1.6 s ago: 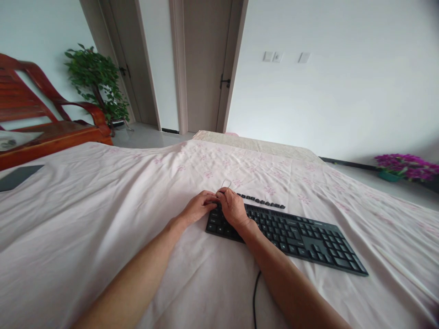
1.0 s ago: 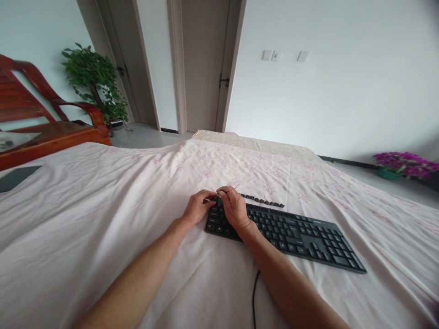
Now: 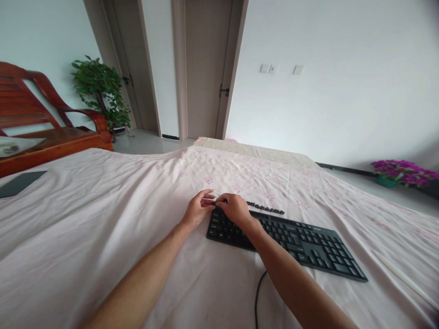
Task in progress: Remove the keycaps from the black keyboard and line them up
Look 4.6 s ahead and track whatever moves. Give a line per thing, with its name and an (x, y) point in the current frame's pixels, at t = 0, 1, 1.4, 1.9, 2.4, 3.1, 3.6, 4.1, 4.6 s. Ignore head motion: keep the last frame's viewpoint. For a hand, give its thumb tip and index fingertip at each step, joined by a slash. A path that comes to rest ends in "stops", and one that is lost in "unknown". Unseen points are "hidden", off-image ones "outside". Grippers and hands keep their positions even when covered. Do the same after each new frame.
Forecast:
wire keycap puller: hidden hidden hidden (235, 186) (232, 193) (227, 191) (227, 196) (228, 202) (230, 201)
black keycap: (215, 203) (223, 191) stops
left hand: (216, 207)/(212, 191) (213, 203)/(213, 192) (213, 204)/(214, 195) (214, 202)/(217, 198) (216, 205)/(221, 204) (218, 210)/(223, 206) (223, 209)/(224, 208) (218, 202)/(223, 201) (220, 209)/(222, 209)
right hand: (218, 203)/(217, 202) (227, 190)/(227, 190) (227, 191)/(227, 190) (232, 180)/(225, 188) (225, 197)/(223, 200) (221, 199)/(220, 203) (223, 202)/(222, 204) (232, 196)/(228, 199) (233, 200)/(225, 199)

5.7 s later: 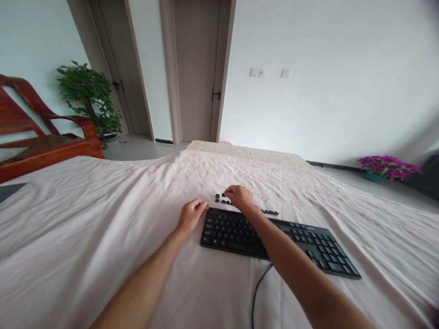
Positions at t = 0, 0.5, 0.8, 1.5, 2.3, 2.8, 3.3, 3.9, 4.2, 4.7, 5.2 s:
wire keycap puller: hidden hidden hidden (230, 196) hidden hidden hidden hidden (223, 209) (223, 212) (236, 199)
black keycap: hidden hidden hidden hidden hidden hidden hidden hidden (216, 210) (215, 212) (228, 199)
left hand: (207, 203)/(209, 206) (207, 203)/(209, 206) (207, 203)/(209, 206) (208, 205)/(210, 207) (215, 215)/(219, 214) (223, 217)/(224, 214) (223, 216)/(225, 212) (218, 218)/(218, 214) (213, 216)/(218, 207) (213, 213)/(217, 201) (210, 208)/(212, 198)
right hand: (227, 193)/(227, 194) (226, 195)/(225, 195) (225, 194)/(224, 194) (229, 187)/(222, 197) (217, 206)/(217, 212) (220, 206)/(220, 211) (225, 206)/(221, 212) (226, 204)/(222, 203) (224, 208)/(219, 206) (220, 212)/(220, 212) (231, 197)/(232, 200)

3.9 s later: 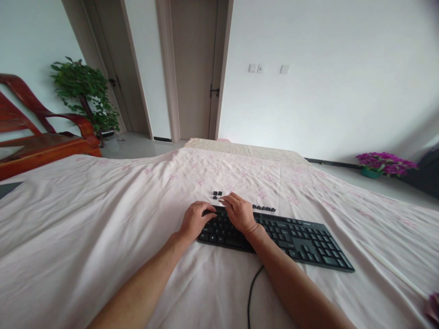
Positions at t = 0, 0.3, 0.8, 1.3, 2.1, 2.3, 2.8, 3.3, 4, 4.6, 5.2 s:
wire keycap puller: hidden (221, 206) (220, 209) (233, 196) (233, 193) (233, 193) (233, 191) (229, 205) (229, 206) (229, 206) (226, 214)
black keycap: hidden (214, 207) (213, 209) (226, 196) stops
left hand: (215, 215)/(216, 211) (211, 213)/(216, 204) (211, 209)/(215, 198) (208, 205)/(210, 196) (206, 205)/(211, 199) (207, 205)/(211, 200) (207, 206)/(213, 201) (218, 212)/(222, 210) (223, 216)/(227, 211) (224, 210)/(227, 206) (218, 212)/(219, 209)
right hand: (224, 201)/(220, 200) (221, 205)/(217, 203) (217, 209)/(217, 208) (229, 194)/(230, 197) (229, 193)/(229, 193) (229, 193)/(229, 194) (233, 182)/(229, 190) (225, 202)/(225, 207) (221, 204)/(222, 208) (231, 201)/(227, 206) (225, 209)/(220, 205)

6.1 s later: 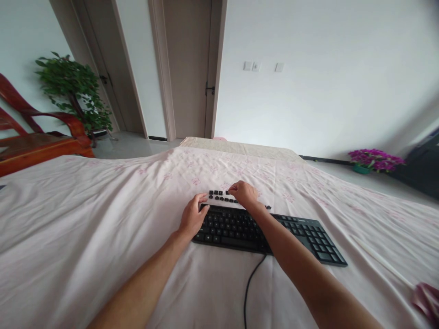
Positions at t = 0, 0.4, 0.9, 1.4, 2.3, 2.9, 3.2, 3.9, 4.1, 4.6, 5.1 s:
wire keycap puller: hidden hidden (232, 185) (230, 205) hidden hidden (235, 204) (228, 215) (230, 211) hidden hidden
black keycap: hidden hidden hidden hidden hidden hidden hidden (222, 213) (225, 210) (231, 193) (229, 194)
left hand: (206, 206)/(207, 195) (207, 206)/(207, 196) (207, 206)/(209, 198) (215, 211)/(221, 208) (224, 216)/(226, 212) (227, 214)/(228, 208) (224, 214)/(226, 210) (222, 216)/(223, 213) (221, 216)/(222, 210) (218, 212)/(220, 211) (218, 212)/(221, 213)
right hand: (231, 192)/(231, 192) (227, 193)/(228, 193) (230, 183)/(229, 188) (228, 203)/(227, 205) (224, 205)/(223, 208) (228, 205)/(225, 208) (238, 202)/(230, 204) (226, 212)/(226, 214) (229, 213)/(229, 212) (235, 191)/(234, 192) (231, 192)/(232, 193)

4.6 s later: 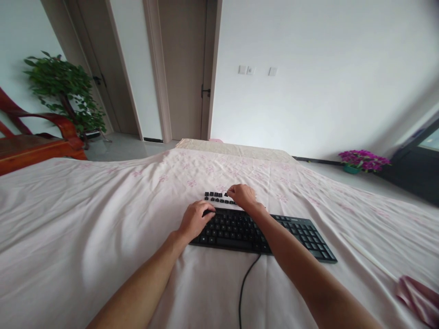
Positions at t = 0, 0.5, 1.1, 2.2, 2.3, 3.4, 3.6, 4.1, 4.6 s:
wire keycap puller: hidden hidden (236, 192) hidden hidden hidden hidden (228, 210) (238, 199)
black keycap: hidden hidden hidden hidden hidden hidden hidden (222, 207) (231, 200)
left hand: (214, 213)/(215, 212) (213, 213)/(216, 214) (213, 216)/(217, 211) (224, 219)/(225, 214) (226, 218)/(225, 215) (225, 220)/(228, 215) (225, 217)/(226, 216) (222, 207)/(221, 206) (221, 207)/(222, 203)
right hand: (230, 192)/(230, 193) (227, 193)/(228, 194) (235, 183)/(228, 188) (226, 205)/(226, 213) (225, 206)/(225, 213) (241, 206)/(233, 206) (238, 207)/(231, 206) (226, 209)/(225, 208) (234, 200)/(233, 199)

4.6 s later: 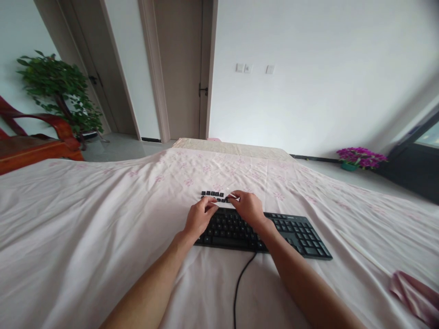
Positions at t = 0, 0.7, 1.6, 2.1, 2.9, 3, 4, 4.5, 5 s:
wire keycap puller: (234, 197) hidden (244, 191) (249, 203) (250, 209) (250, 208) (238, 206) (230, 205) (231, 212)
left hand: (216, 206)/(218, 202) (216, 208)/(220, 207) (209, 211)/(217, 203) (211, 210)/(215, 201) (215, 208)/(215, 210) (215, 207)/(215, 209) (214, 210)/(219, 210) (219, 216)/(223, 214) (227, 219)/(226, 216)
right hand: (230, 198)/(229, 198) (229, 194)/(229, 192) (236, 184)/(231, 190) (256, 191)/(237, 197) (257, 196)/(240, 199) (255, 196)/(241, 198) (237, 202)/(231, 202) (227, 207)/(225, 215) (234, 207)/(229, 213)

